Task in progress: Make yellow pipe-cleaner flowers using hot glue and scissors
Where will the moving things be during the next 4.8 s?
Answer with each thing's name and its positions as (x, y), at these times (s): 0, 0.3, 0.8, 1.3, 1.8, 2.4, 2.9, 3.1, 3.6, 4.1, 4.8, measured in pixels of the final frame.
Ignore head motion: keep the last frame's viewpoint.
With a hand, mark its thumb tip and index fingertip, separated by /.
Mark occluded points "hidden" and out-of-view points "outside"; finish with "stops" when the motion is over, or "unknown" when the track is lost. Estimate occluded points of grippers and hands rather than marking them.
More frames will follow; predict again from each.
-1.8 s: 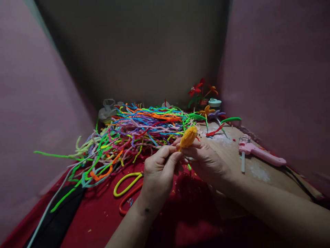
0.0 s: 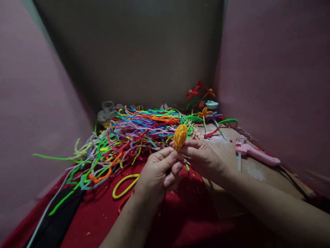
yellow pipe-cleaner flower: (178, 145) (180, 147) (179, 143) (184, 144) (183, 142) (185, 142) (186, 144) (187, 145) (184, 144) (181, 141) (185, 143)
left hand: (179, 152)/(180, 161) (181, 153)/(184, 163) (179, 153)/(182, 158) (182, 152)/(185, 163) (182, 152)/(184, 161) (182, 155)/(183, 154) (186, 153)/(187, 158) (184, 156)/(186, 164) stops
right hand: (180, 150)/(177, 152) (181, 151)/(179, 153) (180, 149)/(177, 148) (182, 150)/(177, 148) (182, 150)/(176, 147) (183, 148)/(179, 144) (183, 151)/(179, 148) (185, 153)/(176, 148) (184, 148)/(177, 150) (181, 147)/(177, 148) (181, 149)/(178, 146)

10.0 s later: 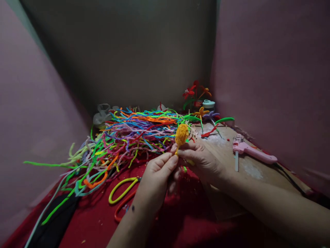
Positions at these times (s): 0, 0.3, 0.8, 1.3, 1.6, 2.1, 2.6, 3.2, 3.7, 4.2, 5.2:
left hand: (178, 157)/(181, 165) (176, 161)/(179, 165) (176, 159)/(178, 167) (177, 157)/(181, 166) (180, 162)/(180, 164) (179, 161)/(182, 170) (179, 159)/(180, 169) (178, 164)/(181, 172) (181, 161)/(182, 167) (179, 156)/(180, 165) (187, 153)/(181, 124)

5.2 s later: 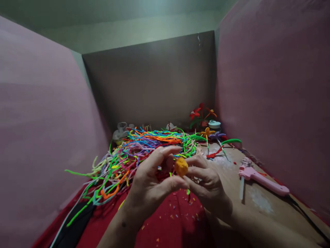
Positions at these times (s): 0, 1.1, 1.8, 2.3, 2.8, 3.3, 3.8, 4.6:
yellow pipe-cleaner flower: (181, 167) (188, 157) (188, 156) (186, 157) (182, 156) (185, 158) stops
left hand: (183, 177)/(179, 152) (175, 165)/(173, 161) (181, 175)/(184, 173) (178, 173)/(183, 176) (181, 169)/(183, 177) (180, 171)/(184, 178) (180, 171)/(184, 178) (186, 174)/(191, 186)
right hand: (181, 177)/(177, 178) (185, 166)/(185, 168) (183, 164)/(184, 166) (180, 167)/(181, 166) (181, 168)/(180, 165) (183, 171)/(180, 166) (182, 170)/(182, 171) (182, 167)/(181, 168)

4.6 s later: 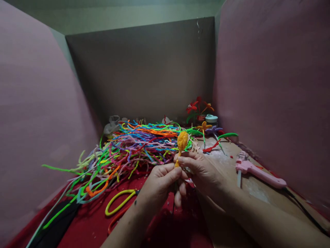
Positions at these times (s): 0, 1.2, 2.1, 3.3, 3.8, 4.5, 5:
yellow pipe-cleaner flower: (180, 150) (171, 168) (174, 183) (170, 177) (169, 177) stops
scissors with yellow and red handles: (124, 205) (124, 205) (127, 209) (155, 201) (156, 202) (159, 197) (160, 196)
left hand: (181, 167)/(186, 180) (168, 162)/(169, 162) (119, 216)/(126, 211) (146, 214)/(154, 190) (148, 215)/(155, 190) (151, 208)/(155, 187) (150, 208)/(156, 186)
right hand: (177, 160)/(176, 161) (171, 179)/(176, 182) (180, 191)/(179, 196) (168, 188)/(173, 186) (167, 187)/(174, 188) (168, 186)/(176, 191) (168, 185)/(174, 188)

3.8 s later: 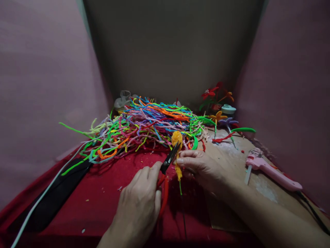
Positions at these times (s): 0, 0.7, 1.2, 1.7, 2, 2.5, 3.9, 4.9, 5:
yellow pipe-cleaner flower: (178, 155) (178, 154) (178, 153) (179, 153) (179, 152) (179, 153) (185, 193) (188, 202) (188, 203)
scissors with yellow and red handles: (162, 174) (165, 171) (166, 171) (168, 170) (167, 169) (166, 170) (136, 190) (139, 196) (139, 196)
left hand: (152, 184)/(160, 165) (155, 179)/(160, 162) (154, 179)/(161, 162) (157, 176)/(163, 159) (156, 176)/(163, 158) (156, 176)/(163, 159) (126, 190)/(143, 178) (124, 193)/(145, 182) (124, 194)/(145, 181)
right hand: (176, 163)/(181, 166) (176, 163)/(184, 169) (176, 162)/(181, 166) (177, 161)/(176, 161) (177, 160)/(179, 165) (177, 161)/(184, 167) (193, 193)/(192, 196) (198, 205)/(197, 207) (198, 205)/(197, 208)

